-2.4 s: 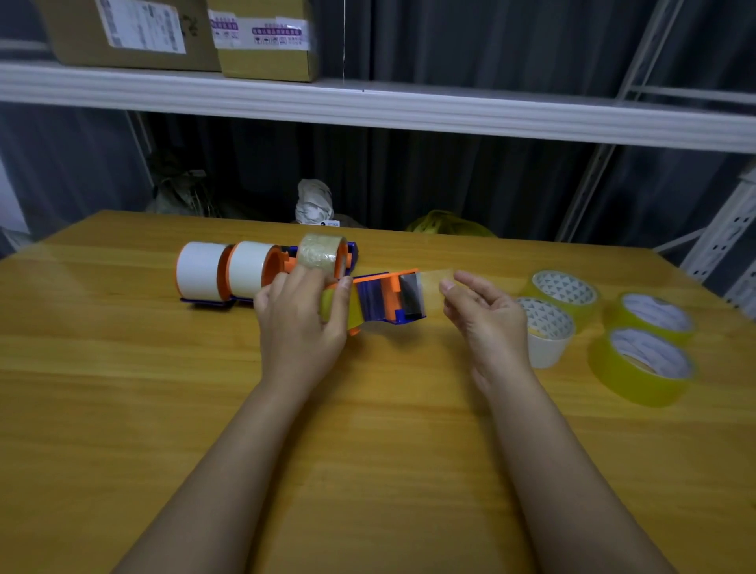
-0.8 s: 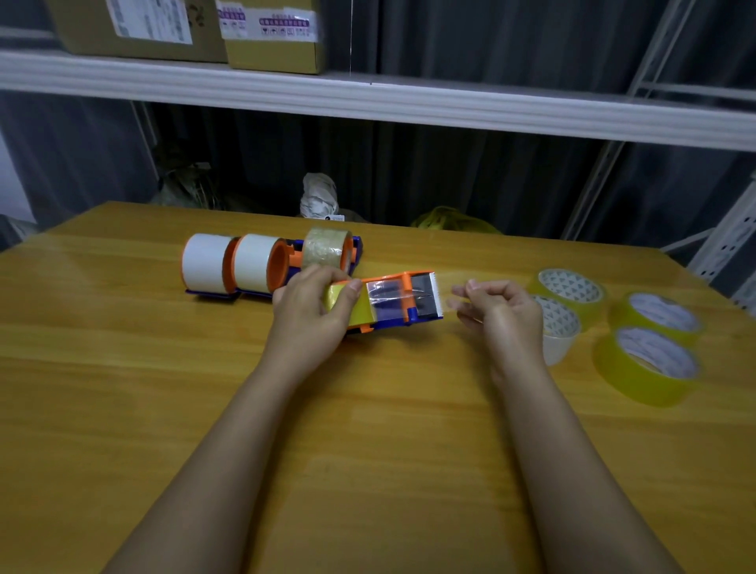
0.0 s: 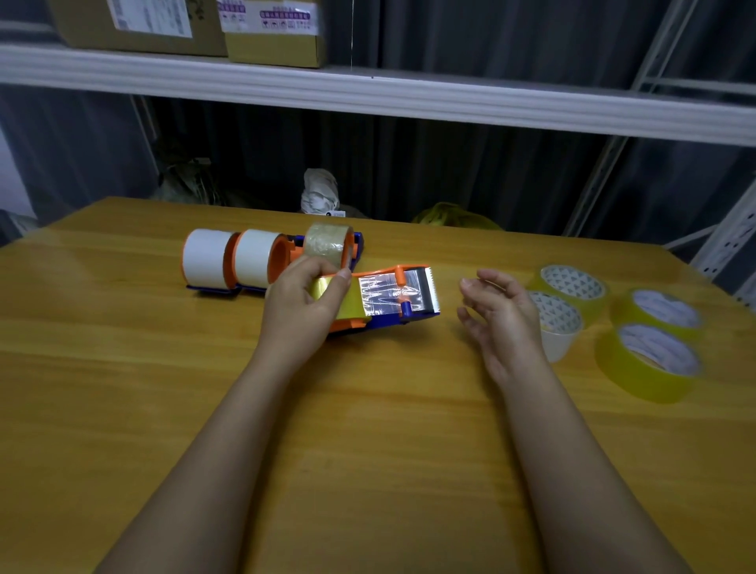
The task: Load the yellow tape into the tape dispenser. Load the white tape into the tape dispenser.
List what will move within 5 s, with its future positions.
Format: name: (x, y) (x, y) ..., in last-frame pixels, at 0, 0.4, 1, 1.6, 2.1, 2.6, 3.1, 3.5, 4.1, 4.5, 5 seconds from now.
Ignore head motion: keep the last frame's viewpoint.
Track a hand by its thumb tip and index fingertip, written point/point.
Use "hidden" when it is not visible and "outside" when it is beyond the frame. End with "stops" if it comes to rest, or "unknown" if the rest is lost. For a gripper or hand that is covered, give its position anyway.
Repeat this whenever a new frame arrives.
orange and blue dispenser with yellow tape: (366, 298) (363, 299) (364, 296) (369, 293) (369, 293) (375, 289) (359, 270) (385, 276) (382, 273) stops
left hand: (345, 268)/(344, 277) (344, 266)/(341, 275) (346, 267)/(342, 277) (352, 268)/(346, 278) (350, 267)/(345, 277) (346, 263)/(345, 274) (331, 246)/(332, 257) (355, 258)/(375, 279) (345, 281)/(353, 267) (343, 281)/(352, 267) (287, 249)/(251, 213)
right hand: (460, 282)/(476, 268) (485, 275)/(488, 268) (438, 281)/(430, 279) (440, 281)/(431, 281) (443, 279)/(437, 277) (449, 272)/(432, 274) (452, 266)/(435, 259) (368, 316)/(414, 248) (416, 225)/(417, 262) (435, 239)/(442, 239) (341, 286)/(336, 281)

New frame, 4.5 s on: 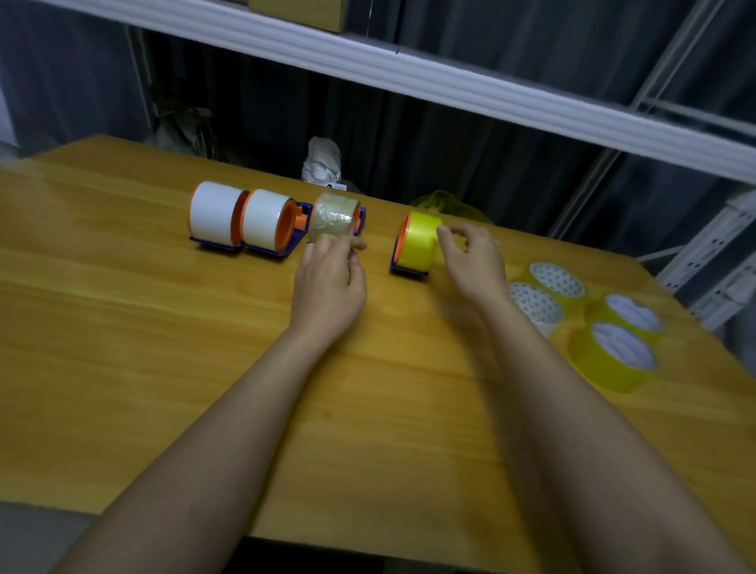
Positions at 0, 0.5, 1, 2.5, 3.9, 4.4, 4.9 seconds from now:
orange and blue tape dispenser: (281, 225) (283, 222) (281, 219) (426, 257) (402, 243) (399, 242) (389, 238)
off-white tape roll: (266, 220) (266, 220) (266, 219) (389, 281) (385, 288) (380, 288) (377, 283)
left hand: (354, 252)/(362, 239) (299, 214)/(266, 173) (294, 226)/(277, 197) (392, 274)/(387, 233) (384, 269)/(391, 256) (358, 251)/(385, 254) (359, 256)/(383, 254)
right hand: (443, 223)/(447, 224) (351, 256)/(346, 251) (337, 270)/(328, 265) (441, 258)/(446, 248) (408, 269)/(394, 249) (404, 271)/(391, 247) (399, 268)/(391, 253)

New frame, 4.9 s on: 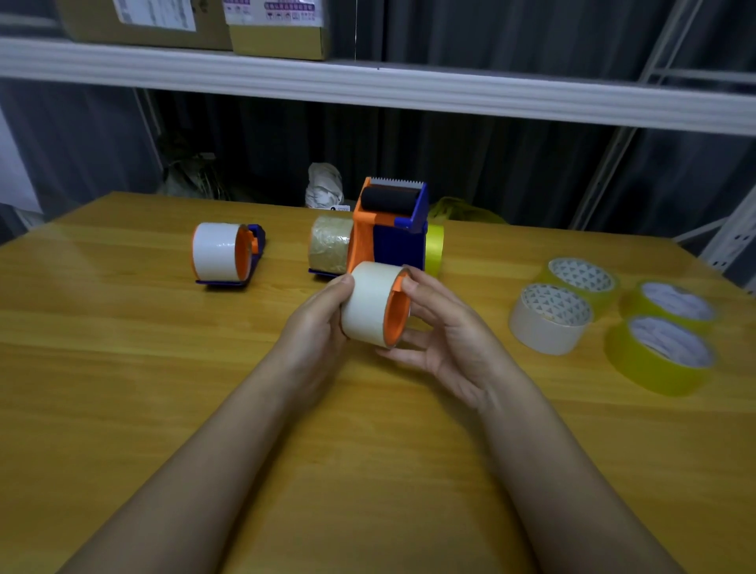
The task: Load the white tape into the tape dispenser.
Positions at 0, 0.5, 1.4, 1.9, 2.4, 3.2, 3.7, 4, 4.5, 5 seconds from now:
off-white tape roll: (376, 304) (377, 305) (379, 310) (377, 303) (390, 298) (395, 303) stops
left hand: (353, 278)/(380, 272) (358, 279)/(388, 276) (368, 283)/(389, 276) (355, 271)/(380, 271) (369, 274)/(388, 266) (375, 293)/(395, 279) (378, 294)/(396, 285) (382, 293)/(401, 285) (379, 297)/(400, 289) (374, 293)/(401, 287)
right hand: (394, 286)/(389, 270) (398, 291)/(392, 276) (397, 296)/(394, 276) (403, 279)/(416, 271) (410, 277)/(392, 273) (408, 288)/(392, 280) (406, 290)/(390, 283) (408, 287)/(391, 283) (415, 292)/(395, 290) (412, 282)/(392, 287)

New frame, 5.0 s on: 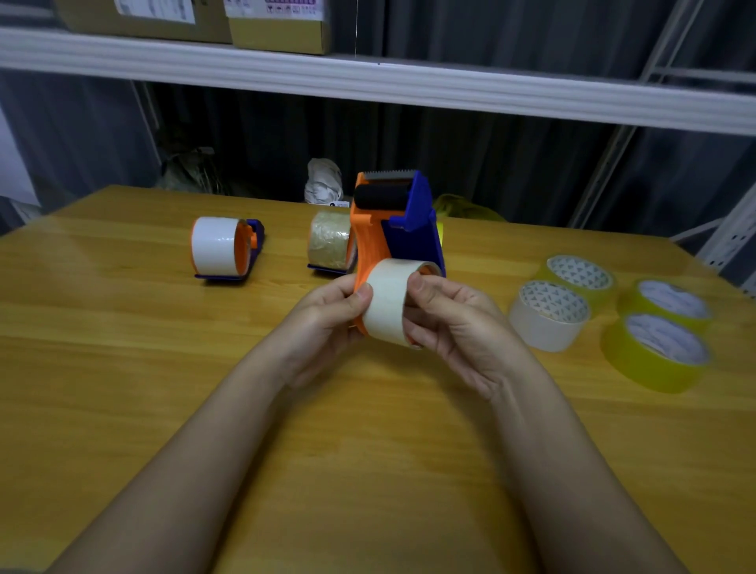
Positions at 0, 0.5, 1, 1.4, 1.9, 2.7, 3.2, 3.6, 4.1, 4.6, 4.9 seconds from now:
orange and blue tape dispenser: (393, 250) (393, 251) (391, 253) (387, 247) (378, 237) (381, 302) (363, 336) (361, 341) (356, 330) (357, 318) (355, 315)
off-white tape roll: (397, 302) (395, 304) (393, 306) (392, 301) (378, 293) (360, 330) (363, 328) (361, 335) (362, 323) (370, 312) (370, 309)
left hand: (373, 289)/(399, 282) (370, 293)/(398, 284) (380, 289)/(399, 280) (376, 282)/(396, 272) (358, 264)/(381, 262) (354, 262)/(380, 293) (355, 274)/(378, 295) (362, 277)/(380, 301) (354, 267)/(372, 289) (344, 257)/(366, 277) (332, 252)/(355, 275)
right hand: (411, 277)/(391, 282) (413, 284)/(391, 283) (409, 295)/(400, 295) (409, 278)/(381, 278) (381, 305)/(388, 252) (388, 294)/(388, 285) (392, 299)/(383, 276) (388, 310)/(382, 301) (373, 304)/(384, 276) (337, 349)/(369, 272) (338, 345)/(369, 269)

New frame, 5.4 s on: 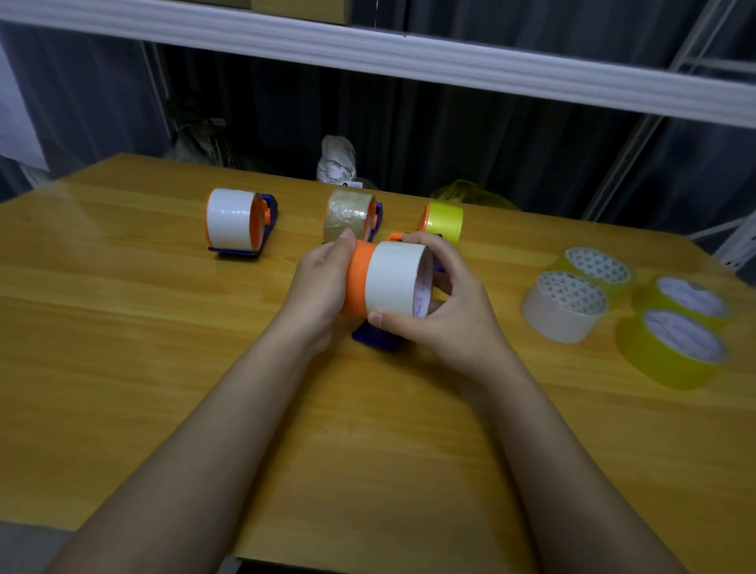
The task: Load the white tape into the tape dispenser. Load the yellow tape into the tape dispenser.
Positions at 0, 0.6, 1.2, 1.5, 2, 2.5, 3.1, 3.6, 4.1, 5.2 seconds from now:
orange and blue tape dispenser: (376, 290) (405, 243) (392, 244) (392, 248) (467, 237) (541, 242) (476, 219) (410, 232) (402, 244) (413, 270)
off-white tape roll: (398, 281) (425, 283) (460, 264) (472, 296) (514, 304) stops
yellow tape roll: (671, 348) (671, 348) (671, 348) (671, 348) (671, 348) (649, 338) (524, 240) (438, 264) (428, 276) (410, 285)
left hand: (349, 223)/(373, 245) (395, 238)/(403, 255) (352, 215)/(373, 243) (361, 222)/(382, 247) (455, 200)/(456, 240) (549, 212)/(541, 242) (466, 193)/(477, 224) (385, 211)/(413, 226) (371, 218)/(401, 230) (425, 348)/(416, 249)
right hand: (367, 315)/(399, 239) (449, 226)/(411, 242) (442, 245)/(476, 210) (436, 289)/(484, 242) (593, 290)/(603, 270) (630, 331)/(699, 311) (557, 225)/(556, 191) (424, 261)/(451, 215) (403, 292)/(452, 224) (372, 321)/(427, 222)

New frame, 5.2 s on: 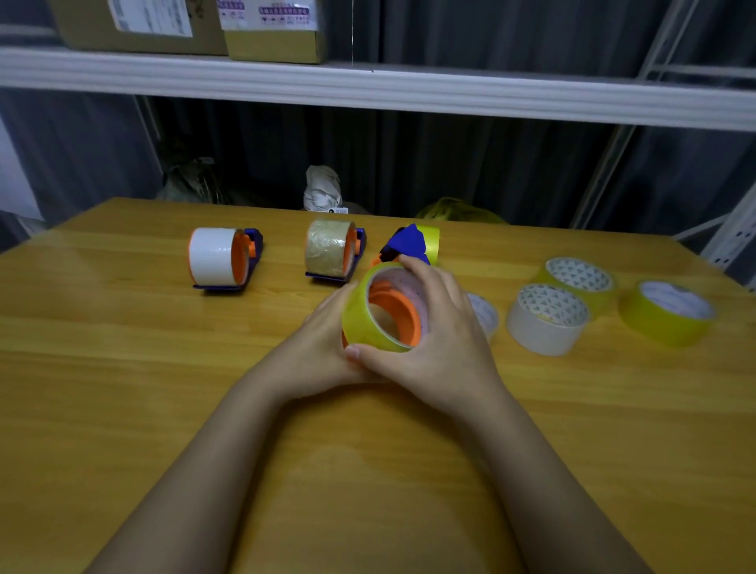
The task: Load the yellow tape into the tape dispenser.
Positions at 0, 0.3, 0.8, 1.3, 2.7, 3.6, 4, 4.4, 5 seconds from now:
orange and blue tape dispenser: (387, 296) (387, 289) (389, 279) (380, 279) (383, 287) (378, 288) (374, 283) (363, 255) (387, 253)
yellow tape roll: (386, 311) (387, 307) (396, 293) (395, 291) (394, 296) (387, 301) (381, 304) (381, 305) (417, 312)
left hand: (403, 374)/(390, 275) (397, 358)/(388, 274) (407, 347)/(384, 256) (396, 337)/(381, 267) (397, 351)/(383, 279) (360, 260)/(391, 275) (362, 276)/(370, 274) (373, 287)/(363, 264) (414, 331)/(361, 238)
right hand: (346, 352)/(395, 249) (353, 351)/(396, 240) (356, 336)/(418, 230) (349, 335)/(423, 227) (359, 339)/(408, 237) (353, 344)/(411, 238) (340, 347)/(402, 239) (426, 264)/(387, 268) (460, 248)/(423, 257)

